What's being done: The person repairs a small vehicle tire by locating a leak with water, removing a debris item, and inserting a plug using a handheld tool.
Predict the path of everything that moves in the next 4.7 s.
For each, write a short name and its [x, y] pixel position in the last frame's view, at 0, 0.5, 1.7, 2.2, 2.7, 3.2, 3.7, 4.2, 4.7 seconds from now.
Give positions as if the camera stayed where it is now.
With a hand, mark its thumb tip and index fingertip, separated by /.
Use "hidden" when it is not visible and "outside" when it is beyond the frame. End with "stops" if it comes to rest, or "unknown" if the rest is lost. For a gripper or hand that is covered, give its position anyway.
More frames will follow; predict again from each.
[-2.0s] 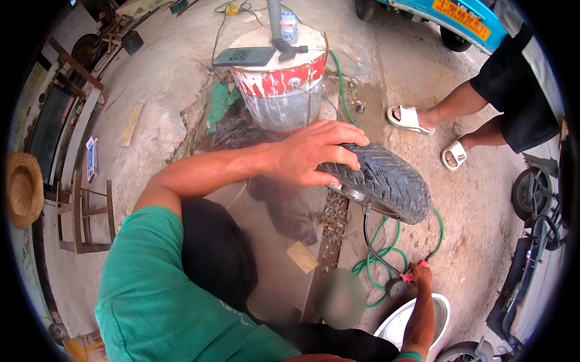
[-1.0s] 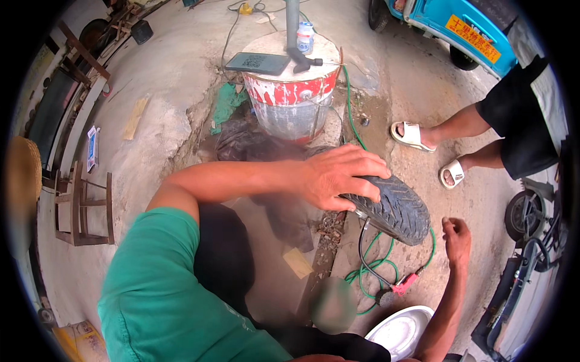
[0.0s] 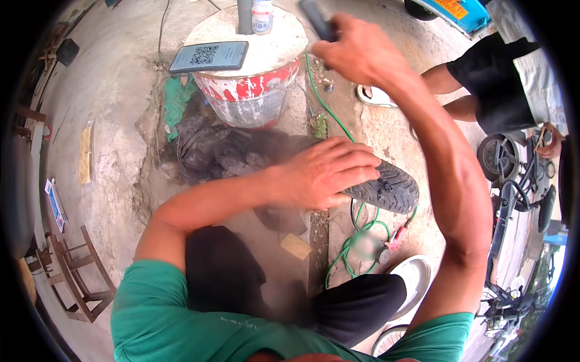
small black tire on silver rim: [373, 183] [374, 188] [367, 194] [367, 195] [368, 196] [368, 196] [365, 196] [362, 174] [354, 159]
black T-handle plug insertion tool: [320, 23] [468, 238] [431, 243] [429, 241] [440, 228] [442, 220] [436, 225] [431, 223] [426, 209]
brown tire plug strip: [395, 152] [419, 202] [386, 205] [385, 202] [389, 202] [387, 200] [385, 202] [394, 192] [402, 182]
left hand: [344, 195]/[376, 176] [339, 199]/[374, 160] [345, 209]/[378, 172] [347, 208]/[379, 173] [348, 211]/[383, 174] [348, 215]/[382, 178] [348, 216]/[388, 180] [363, 206]/[396, 162] [371, 203]/[398, 160]
right hand: [325, 49]/[339, 36] [448, 227]/[450, 212] [410, 237]/[419, 221] [407, 234]/[418, 219] [410, 232]/[423, 211] [413, 223]/[423, 203] [408, 223]/[420, 207] [414, 219]/[419, 201] [415, 203]/[421, 192]

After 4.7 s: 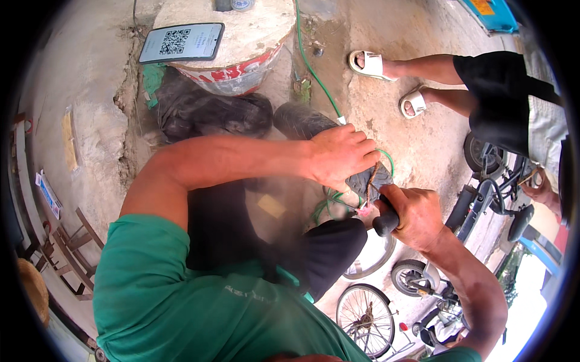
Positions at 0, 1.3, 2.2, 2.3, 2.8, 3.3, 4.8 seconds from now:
small black tire on silver rim: [331, 145] [337, 147] [342, 141] [343, 138] [335, 157] [348, 144] [348, 136]
black T-handle plug insertion tool: [386, 215] [395, 214] [400, 202] [400, 199] [380, 219] [414, 207] [414, 171]
brown tire plug strip: [372, 181] [389, 191] hidden hidden hidden hidden hidden
left hand: [342, 189]/[374, 154] [369, 188]/[389, 163] [371, 176]/[390, 152] [372, 173]/[390, 149] [360, 198]/[368, 187] [377, 171]/[390, 148] [379, 171]/[390, 140]
right hand: [379, 204]/[387, 195] [396, 209]/[401, 198] [400, 196]/[400, 186] [400, 194]/[400, 185] [382, 218]/[381, 210] [408, 194]/[408, 180] [404, 177]/[399, 180]

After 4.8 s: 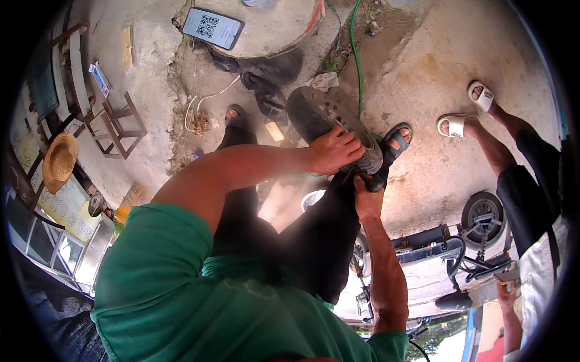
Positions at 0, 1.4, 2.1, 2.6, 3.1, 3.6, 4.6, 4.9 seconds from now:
black T-handle plug insertion tool: [371, 182] [368, 183] [369, 181] [349, 190] [368, 182] [369, 177] [371, 172] [371, 183]
left hand: [341, 163]/[362, 149] [346, 160]/[364, 147] [341, 164]/[362, 147] [345, 163]/[362, 148] [343, 164]/[364, 145] [336, 167]/[358, 146] [341, 158]/[357, 132] [340, 168]/[357, 140]
right hand: [357, 180]/[356, 178] [358, 178]/[361, 169] [357, 177]/[358, 172] [351, 181]/[357, 172] [357, 174]/[358, 171] [355, 172]/[356, 171] [360, 164]/[365, 163] [357, 175]/[362, 182]

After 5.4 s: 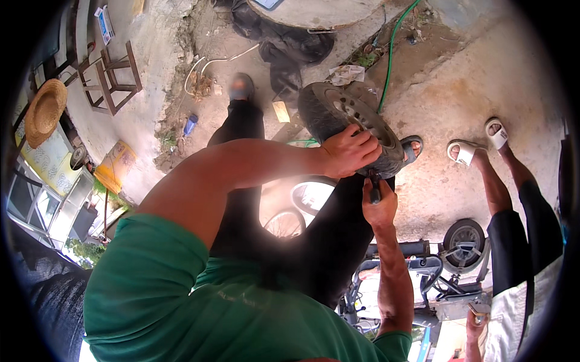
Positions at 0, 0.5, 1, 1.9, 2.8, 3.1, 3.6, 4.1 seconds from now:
black T-handle plug insertion tool: [375, 192] [372, 185] [374, 180] [390, 192] [392, 192] [384, 188] [381, 175] [389, 184]
left hand: [352, 166]/[377, 149] [352, 167]/[379, 147] [358, 163]/[383, 143] [352, 165]/[374, 151] [360, 164]/[381, 150] [356, 165]/[379, 149] [355, 167]/[382, 144] [364, 174]/[375, 171]
right hand: [366, 181]/[370, 181] [366, 174]/[373, 182] [368, 169]/[377, 177] [369, 181]/[368, 189] [375, 175]/[373, 184] [369, 176]/[368, 180] stops

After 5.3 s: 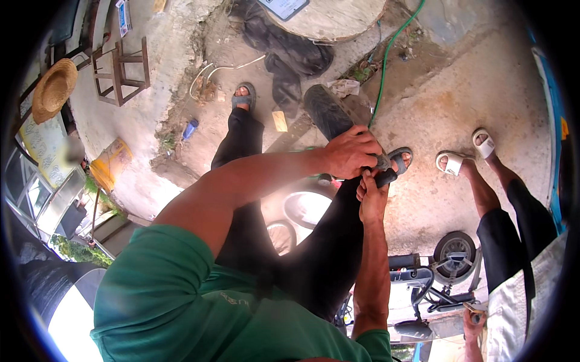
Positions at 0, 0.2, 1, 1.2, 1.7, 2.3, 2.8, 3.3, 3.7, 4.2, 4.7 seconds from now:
small black tire on silver rim: [343, 127] [343, 124] [344, 126] [343, 126] [345, 130] [348, 133] [350, 133] [364, 129] [360, 125] [345, 132] [357, 142]
black T-handle plug insertion tool: [384, 177] [383, 177] [373, 179] [363, 182] [386, 187] [362, 190] [365, 196] [410, 241] [412, 263] [309, 241] [278, 151]
left hand: [362, 170]/[366, 167] [361, 169]/[365, 167] [360, 172]/[365, 168] [357, 173]/[362, 168] [359, 172]/[363, 170] [359, 175]/[361, 173] [360, 176]/[362, 174] [368, 153]/[392, 132] [363, 154]/[391, 133] [344, 160]/[376, 143] [353, 155]/[380, 140]
right hand: [365, 170]/[370, 176] [364, 172]/[370, 176] [358, 180]/[361, 178] [356, 182]/[359, 181] [373, 177]/[371, 178] [354, 192]/[359, 189] [346, 208]/[351, 210] [393, 239]/[397, 239] [399, 260]/[404, 253] [298, 238]/[309, 234] [275, 157]/[284, 150]

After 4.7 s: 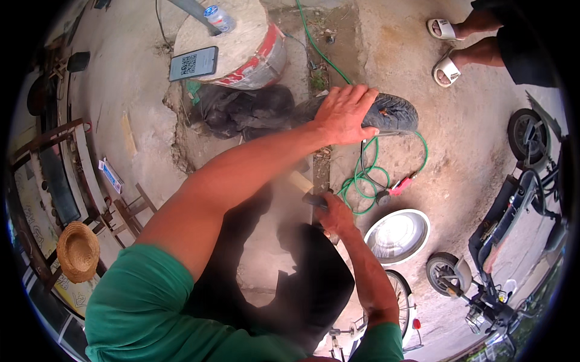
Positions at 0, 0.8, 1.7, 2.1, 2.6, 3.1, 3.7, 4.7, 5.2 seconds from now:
small black tire on silver rim: [362, 115] [370, 135] [369, 139] stops
black T-handle plug insertion tool: [314, 200] [316, 164] stops
left hand: [372, 130]/[375, 91] [385, 132]/[387, 93] [382, 135]/[385, 97] [381, 132]/[384, 95] [381, 131]/[387, 95] [380, 132]/[386, 96] [380, 133]/[385, 99] [379, 134]/[385, 103] [378, 137]/[388, 105]
right hand: [318, 209]/[321, 196] [399, 180]/[403, 184] stops

